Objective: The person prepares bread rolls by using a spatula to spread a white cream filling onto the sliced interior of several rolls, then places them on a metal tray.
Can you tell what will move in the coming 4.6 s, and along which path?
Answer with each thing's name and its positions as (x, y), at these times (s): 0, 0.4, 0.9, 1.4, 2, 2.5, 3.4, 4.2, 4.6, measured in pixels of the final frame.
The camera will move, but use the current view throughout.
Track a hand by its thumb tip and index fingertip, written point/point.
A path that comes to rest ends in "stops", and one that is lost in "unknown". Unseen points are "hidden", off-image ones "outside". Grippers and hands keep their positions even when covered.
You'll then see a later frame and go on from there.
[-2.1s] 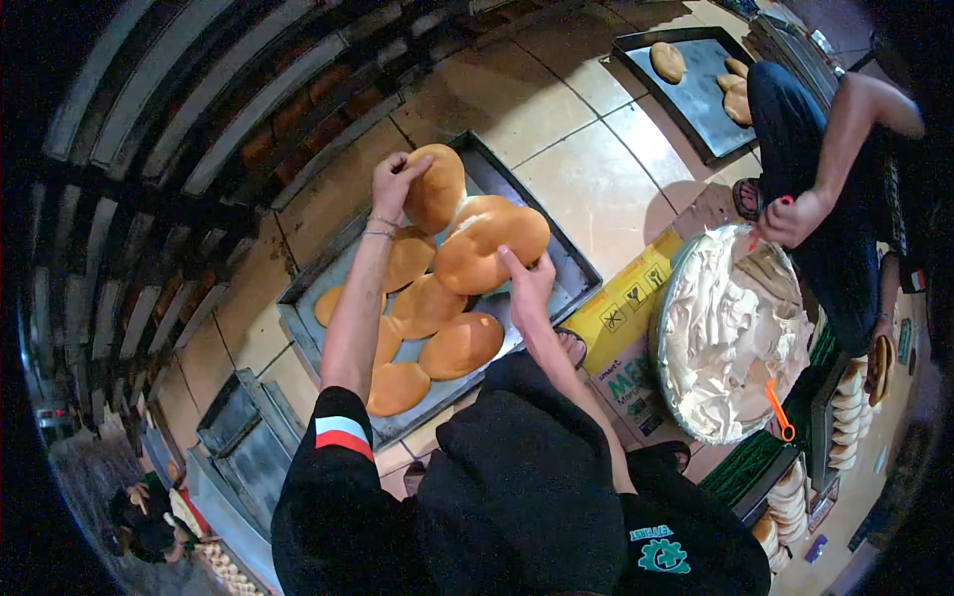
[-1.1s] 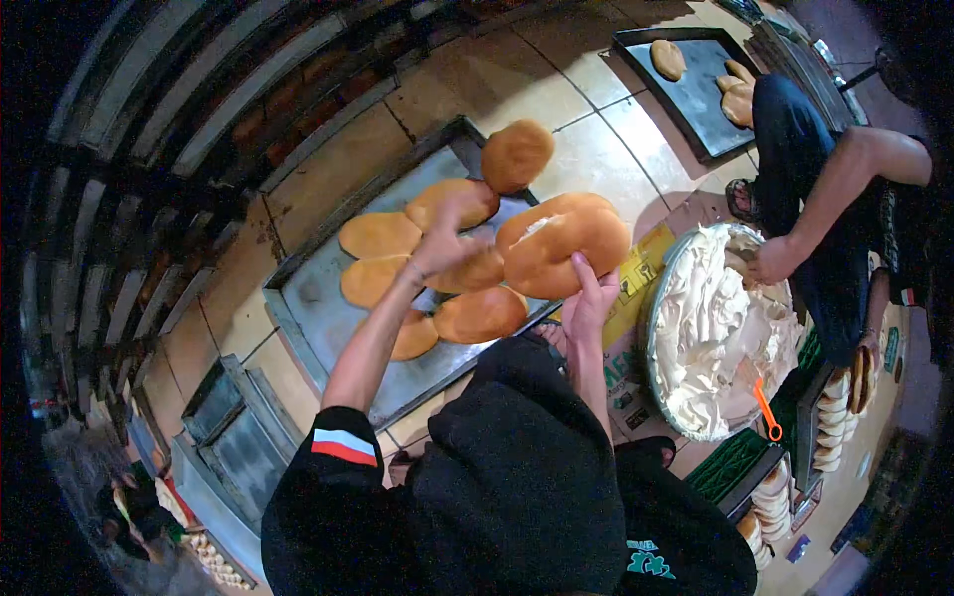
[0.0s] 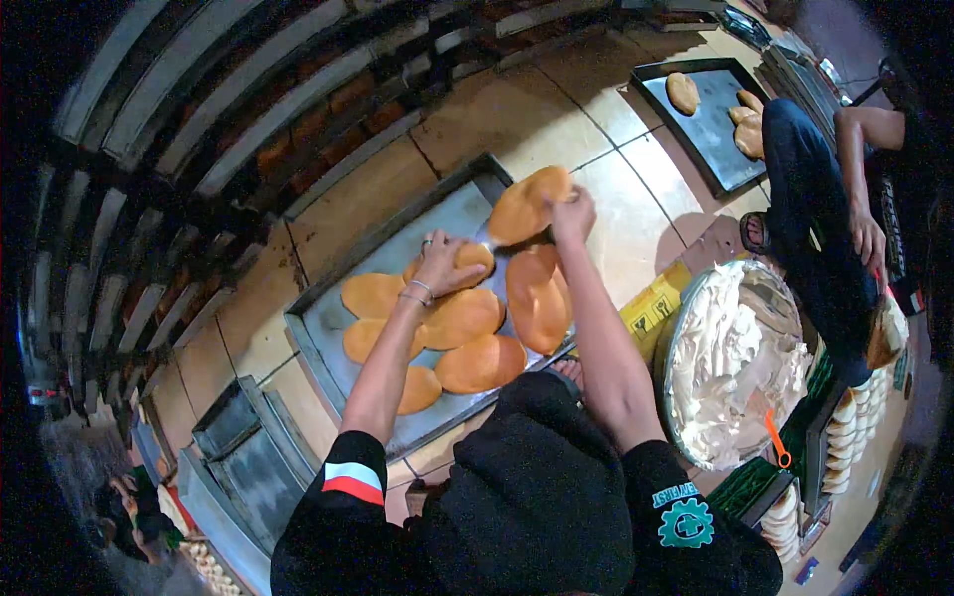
oval golden bread roll: (480, 364) (480, 364) (480, 364) (480, 364) (480, 364) (480, 364) (480, 364) (484, 352) (632, 404)
oval golden bread roll: (529, 206) (503, 294) (467, 262) (504, 212) stops
oval golden bread roll: (455, 264) (406, 247) (385, 302) (361, 285) (366, 335) (371, 318) (362, 322) (378, 320) hidden
oval golden bread roll: (379, 341) (379, 341) (379, 341) (368, 335) (427, 279) (497, 241) (498, 208) hidden hidden
oval golden bread roll: (461, 317) (461, 317) (461, 317) (461, 317) (483, 338) (505, 288) (505, 288) (505, 288) hidden
oval golden bread roll: (414, 389) (414, 389) (414, 389) (414, 389) (415, 353) (422, 345) (430, 336) (436, 282) hidden
left hand: (489, 266)/(476, 235) (428, 233)/(406, 217) (408, 304)/(395, 290) (395, 297)/(369, 280) (359, 286)/(340, 261) (363, 311)/(344, 303) (443, 326)/(434, 305) (418, 343)/(424, 317) (483, 272)/(533, 263)
right hand: (563, 189)/(588, 189) (519, 257)/(541, 215) (485, 247)/(488, 245) (394, 334)/(396, 294) (432, 312)/(442, 302) (495, 240)/(492, 239) (508, 209)/(511, 200) (482, 345)/(485, 331) (606, 318)/(607, 299)

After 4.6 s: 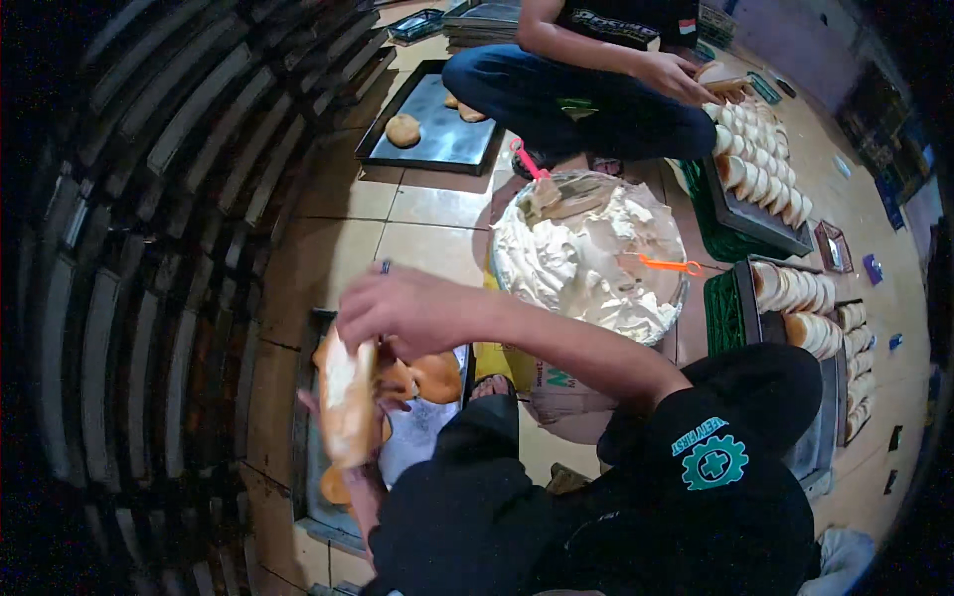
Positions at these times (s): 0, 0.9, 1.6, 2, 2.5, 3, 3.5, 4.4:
oval golden bread roll: (349, 395) (892, 194) (853, 190) (807, 182) (697, 186) (623, 223) (620, 213) (642, 224)
left hand: (326, 394)/(358, 361) (552, 180)/(518, 130) (564, 200)/(526, 170) (533, 198)/(511, 184) (541, 227)/(506, 198) (559, 263)/(521, 219) (552, 245)/(527, 221) (553, 247)/(559, 240)
right hand: (389, 355)/(370, 347) (591, 231)/(592, 186) (610, 196)/(592, 195) (590, 225)/(587, 210) (580, 194)/(566, 176) (567, 185)/(546, 206) (552, 169)/(553, 188) (605, 267)/(588, 214)

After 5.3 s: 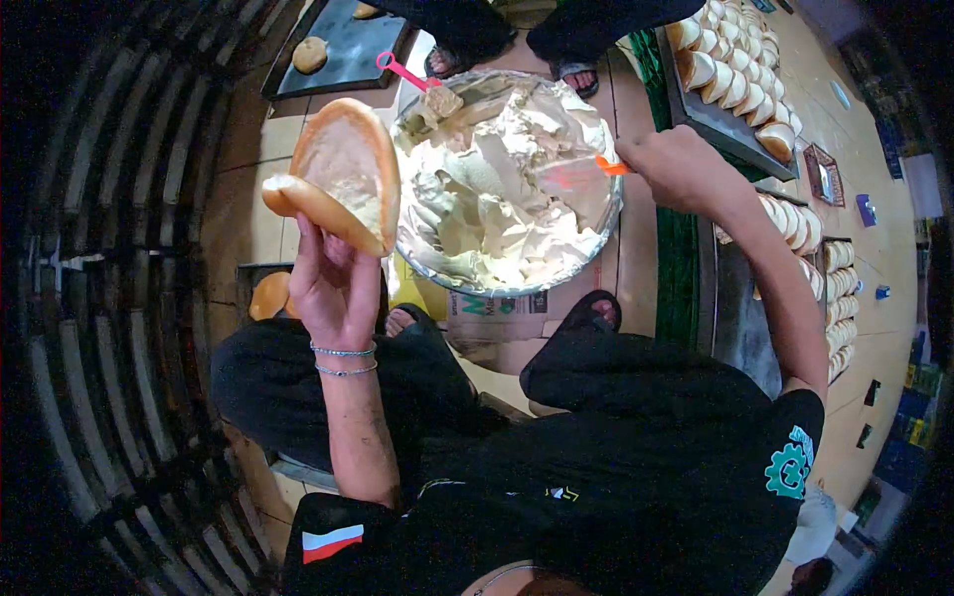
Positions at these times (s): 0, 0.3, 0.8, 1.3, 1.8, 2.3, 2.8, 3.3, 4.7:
orange spatula: (599, 167) (601, 189) (588, 225) (576, 130) (544, 159) (539, 111) (494, 205) (482, 157) (519, 185)
oval golden bread roll: (340, 176) (388, 183) (390, 191) (429, 196) (428, 195) (436, 208) (385, 192) (394, 196) (396, 187)
left hand: (286, 231)/(313, 188) (318, 221)/(349, 188) (332, 208)/(354, 184) (372, 200)/(404, 179) (380, 202)/(414, 168) (423, 215)/(423, 182) (359, 193)/(376, 172) (361, 192)/(386, 167) (427, 192)/(372, 154)
right hand: (638, 169)/(635, 161) (633, 181)/(632, 177) (607, 219)/(610, 216) (597, 160)/(588, 150) (611, 159)/(576, 136) (605, 111)/(592, 92) (571, 233)/(543, 203) (561, 184)/(515, 150) (570, 240)/(551, 203)

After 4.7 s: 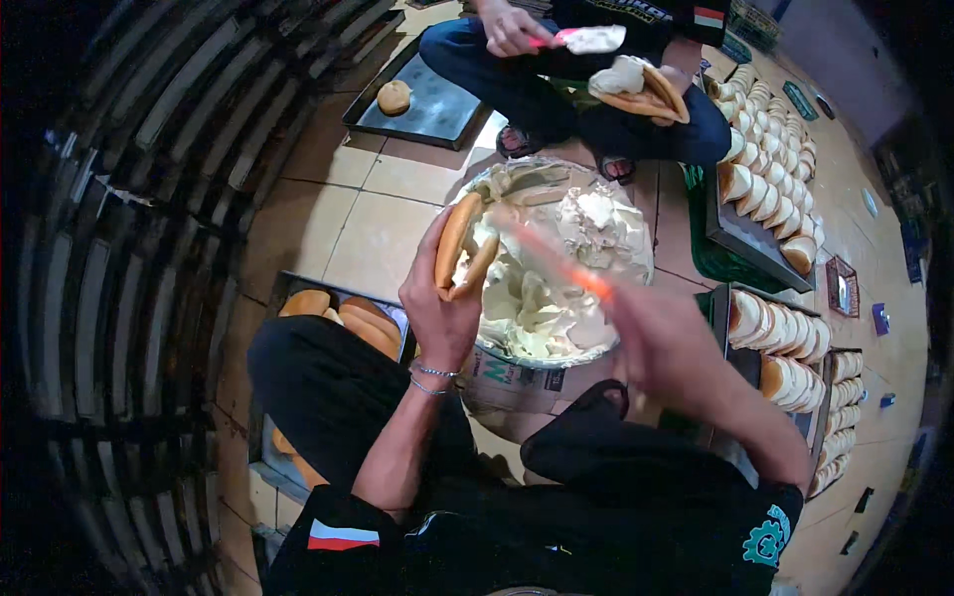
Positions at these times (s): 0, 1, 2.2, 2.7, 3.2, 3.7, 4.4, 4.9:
orange spatula: (566, 268) (565, 253) (566, 247) (563, 234) (536, 306) (563, 241) (588, 273) (592, 311)
oval golden bread roll: (465, 246) (480, 259) (469, 260) (485, 265) (447, 244) (470, 245) (438, 236) (469, 253)
left hand: (490, 257)/(452, 212) (478, 258)/(479, 239) (436, 249)/(470, 232) (481, 259)/(484, 235) (435, 241)/(448, 226) (500, 257)/(444, 204) (468, 243)/(437, 215) (466, 241)/(464, 228)
right hand: (603, 318)/(594, 286) (641, 280)/(616, 253) (631, 272)/(607, 246) (635, 258)/(605, 233) (606, 339)/(573, 307) (597, 278)/(578, 263) (638, 319)/(624, 289) (620, 306)/(625, 303)

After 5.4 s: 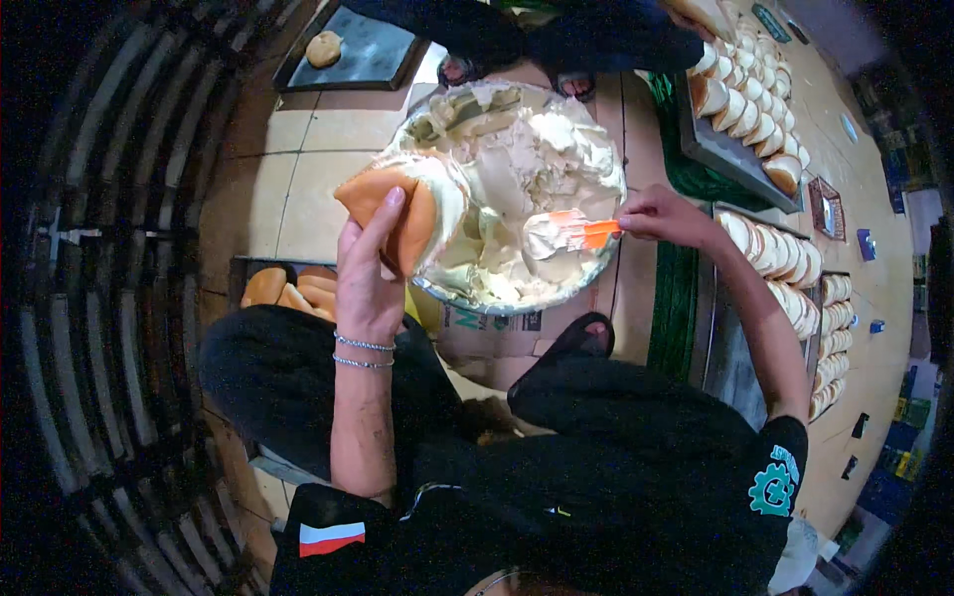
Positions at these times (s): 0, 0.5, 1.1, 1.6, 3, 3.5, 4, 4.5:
orange spatula: (584, 229) (555, 179) (584, 142) (528, 187) (475, 247) (545, 132) (547, 172) (593, 218)
oval golden bread roll: (405, 209) (457, 232) (459, 225) (429, 218) (396, 199) (424, 197) (445, 260) (407, 212)
left hand: (391, 196)/(398, 179) (421, 207)/(455, 196) (433, 216)/(451, 193) (412, 201)/(426, 183) (415, 205)/(375, 159) (459, 220)/(420, 166) (419, 255)/(438, 193) (380, 205)/(405, 188)
right hand: (621, 222)/(623, 232) (607, 204)/(586, 172) (668, 157)/(641, 128) (602, 220)/(569, 186) (542, 310)/(510, 254) (588, 177)/(574, 156) (599, 185)/(579, 161) (637, 258)/(622, 227)

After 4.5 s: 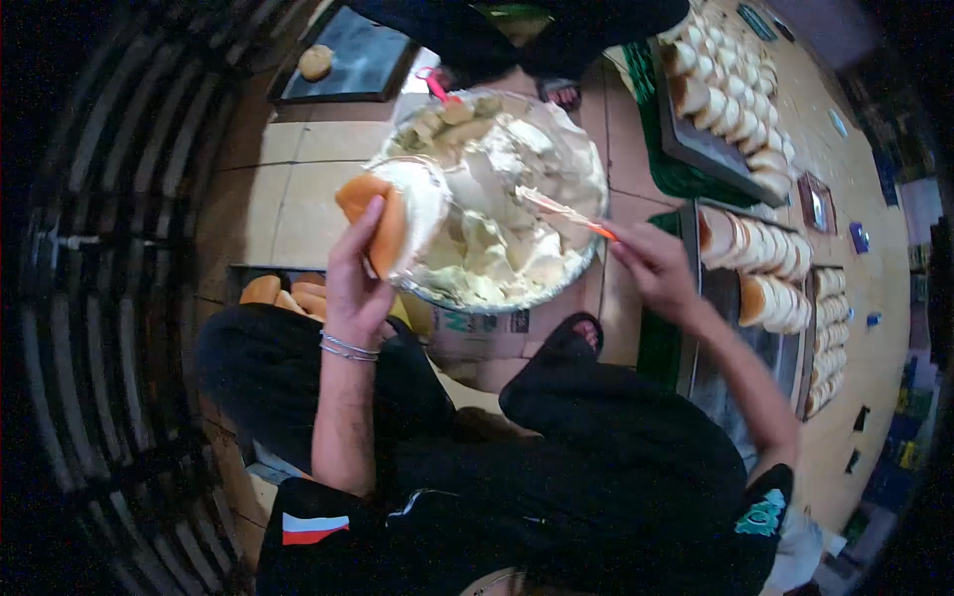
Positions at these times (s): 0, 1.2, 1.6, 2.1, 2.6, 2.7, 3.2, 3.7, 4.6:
orange spatula: (574, 216) (521, 200) (487, 278) (501, 262) (502, 215) (492, 223) (534, 180) (501, 216) hidden
oval golden bread roll: (394, 213) (439, 240) (397, 212) (404, 216) (430, 208) (422, 205) (422, 208) (428, 218) (577, 219)
left hand: (368, 206)/(392, 191) (431, 232)/(440, 210) (383, 201)/(402, 187) (376, 205)/(407, 189) (446, 217)/(414, 168) (436, 213)/(404, 165) (435, 213)/(406, 165) (453, 222)/(421, 171) (560, 231)/(555, 196)
right hand: (619, 254)/(603, 223) (613, 221)/(563, 190) (568, 294)/(524, 260) (572, 264)/(554, 251) (535, 257)/(521, 231) (528, 270)/(514, 233) (564, 232)/(551, 199) (558, 256)/(541, 226) (585, 274)/(641, 185)

